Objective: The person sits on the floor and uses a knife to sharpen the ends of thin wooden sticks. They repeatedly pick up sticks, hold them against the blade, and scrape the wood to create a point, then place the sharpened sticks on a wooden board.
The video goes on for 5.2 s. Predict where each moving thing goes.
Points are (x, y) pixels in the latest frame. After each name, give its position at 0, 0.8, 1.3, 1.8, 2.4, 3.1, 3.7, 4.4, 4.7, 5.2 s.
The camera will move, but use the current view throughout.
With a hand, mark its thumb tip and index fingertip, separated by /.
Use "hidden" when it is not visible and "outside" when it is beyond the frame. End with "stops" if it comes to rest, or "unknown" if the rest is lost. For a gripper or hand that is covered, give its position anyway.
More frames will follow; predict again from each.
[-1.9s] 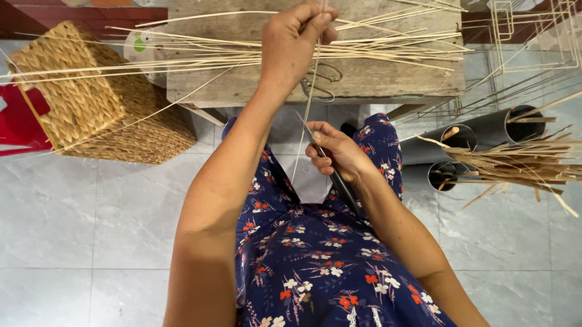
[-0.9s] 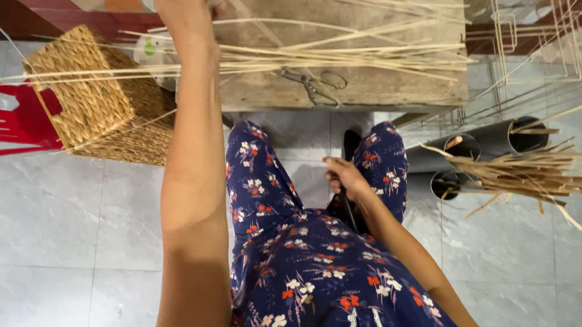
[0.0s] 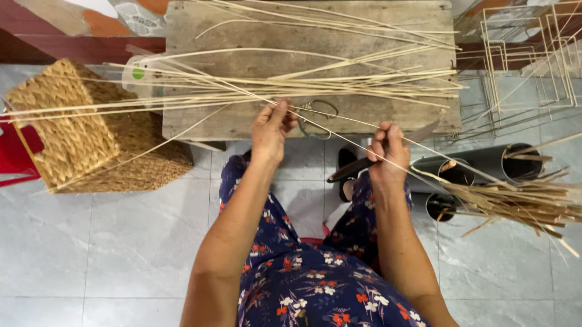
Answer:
black-handled knife: (387, 151) (349, 145) (350, 148) (334, 151) (342, 185) (436, 197) (349, 221) (351, 232) (365, 243) (364, 255)
thin pale wooden strip: (305, 114) (296, 25) hidden hidden hidden hidden hidden hidden hidden hidden
thin pale wooden strip: (264, 49) (264, 49) (288, 38) outside (301, 166) (387, 195) (323, 247) outside outside outside
left hand: (283, 102)/(288, 101) (283, 19)/(287, 22) (301, 53)/(307, 47) (284, 26)/(295, 19) (311, 161)/(307, 161) (191, 235)/(192, 232) (283, 222)/(286, 206) (322, 211)/(331, 189) (325, 226)/(332, 203) (331, 231)/(341, 206)
right hand: (395, 126)/(384, 122) (340, 126)/(333, 122) (342, 129)/(336, 126) (324, 134)/(318, 130) (343, 160)/(335, 152) (448, 171)/(440, 168) (333, 211)/(325, 209) (364, 220)/(334, 195) (384, 249)/(362, 185) (374, 261)/(362, 203)

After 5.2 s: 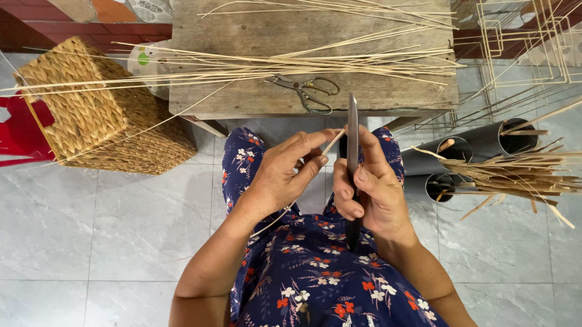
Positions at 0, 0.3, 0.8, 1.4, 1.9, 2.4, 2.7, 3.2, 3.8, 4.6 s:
black-handled knife: (353, 171) (351, 177) (349, 177) (352, 178) (352, 178) (351, 170) (340, 170) (343, 165) (338, 165) (320, 171)
thin pale wooden strip: (271, 223) (271, 225) (265, 207) (269, 224) (260, 214) (255, 218) (272, 223) (278, 170) (300, 142) (295, 141)
left hand: (325, 159)/(333, 129) (325, 158)/(335, 126) (314, 147)/(339, 127) (323, 148)/(342, 123) (320, 147)/(343, 123) (325, 143)/(341, 120) (326, 134)/(330, 120) (322, 127)/(326, 113) (326, 116)/(321, 83) unknown
right hand: (361, 171)/(351, 128) (360, 176)/(351, 129) (361, 175)/(352, 129) (364, 178)/(357, 129) (362, 176)/(356, 129) (362, 166)/(353, 125) (351, 160)/(343, 122) (350, 148)/(339, 112) (342, 145)/(331, 114) (312, 149)/(301, 134)

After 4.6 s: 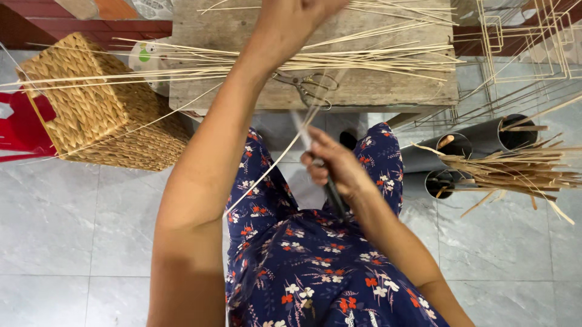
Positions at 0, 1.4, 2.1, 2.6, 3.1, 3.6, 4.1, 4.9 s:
black-handled knife: (320, 168) (326, 168) (324, 191) (342, 184) (395, 160) (412, 162) (336, 133) (316, 144)
thin pale wooden strip: (296, 138) (325, 86) (325, 89) (320, 71) (305, 47) (304, 62) outside hidden
thin pale split wooden strip: hidden hidden hidden (315, 74) (480, 116) (497, 120) (365, 71) (319, 48)
right hand: (313, 147)/(302, 132) (320, 144)/(308, 136) (315, 172)/(306, 167) (330, 167)/(323, 168) (387, 157)/(383, 158) (405, 154)/(398, 155) (328, 117)/(324, 116) (303, 141)/(299, 141)

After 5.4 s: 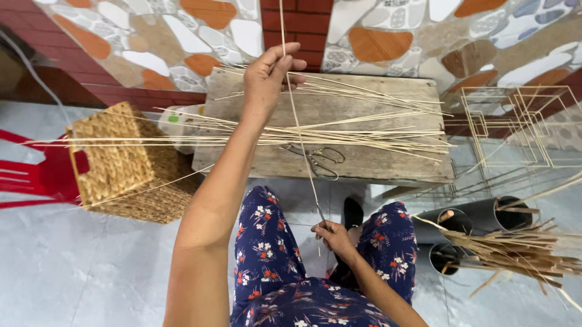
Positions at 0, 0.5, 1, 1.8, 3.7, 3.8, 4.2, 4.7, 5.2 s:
black-handled knife: (329, 234) (369, 230) (365, 215) (338, 234) (347, 164) (347, 158) stops
thin pale split wooden strip: (294, 107) (214, 61) (273, 85) hidden hidden hidden hidden hidden hidden
bundle of thin split wooden strips: (327, 88) (327, 88) (327, 88) (317, 84) hidden hidden (287, 35) (321, 26) (316, 35)
left hand: (287, 58)/(294, 46) (202, 53)/(204, 46) (259, 80)/(261, 80) (325, 88)/(320, 74) unknown
right hand: (316, 229)/(313, 230) (374, 192)/(372, 186) (375, 183)/(372, 178) (351, 187)/(346, 186) (345, 145)/(348, 138) (343, 138)/(346, 129) (318, 99)/(334, 70) (296, 53)/(299, 41) (302, 51)/(302, 61)

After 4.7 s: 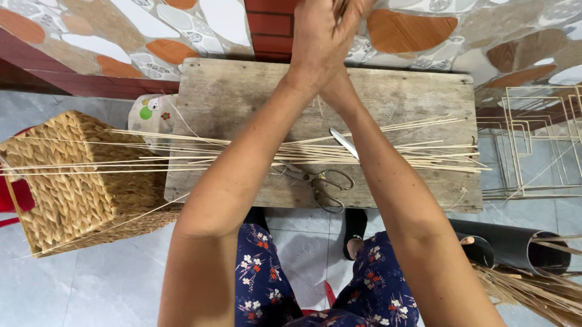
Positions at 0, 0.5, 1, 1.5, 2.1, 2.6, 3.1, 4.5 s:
bundle of thin split wooden strips: (336, 18) (327, 31) (340, 165) (388, 267) (384, 290) (380, 297) (369, 297) outside
left hand: outside/(352, 10) outside (290, 225)/(299, 214) outside/(317, 324) outside outside outside outside
right hand: (300, 61)/(304, 42) (309, 57)/(308, 69) (293, 285)/(283, 267) outside/(363, 311) outside outside outside outside

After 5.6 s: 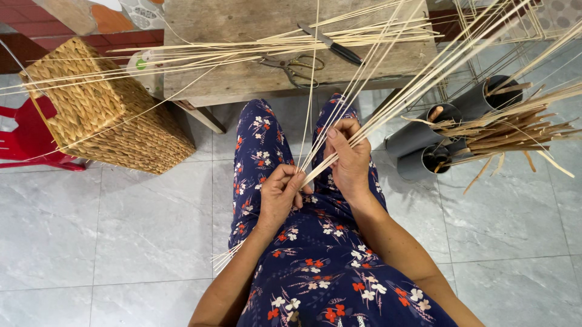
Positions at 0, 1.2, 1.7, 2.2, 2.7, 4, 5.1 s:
bundle of thin split wooden strips: (364, 130) (363, 127) (363, 127) (361, 119) (365, 123) (220, 71) (172, 108)
left hand: (300, 174)/(303, 176) (299, 173)/(301, 175) (299, 173)/(300, 175) (297, 172)/(298, 174) (301, 175)/(301, 175) (252, 86)/(266, 104) (114, 48)/(135, 61)
right hand: (332, 130)/(333, 132) (331, 132)/(327, 129) (327, 134)/(326, 132) (331, 133)/(330, 133) (324, 136)/(321, 130) (289, 152)/(278, 134) (422, 96)/(417, 90)

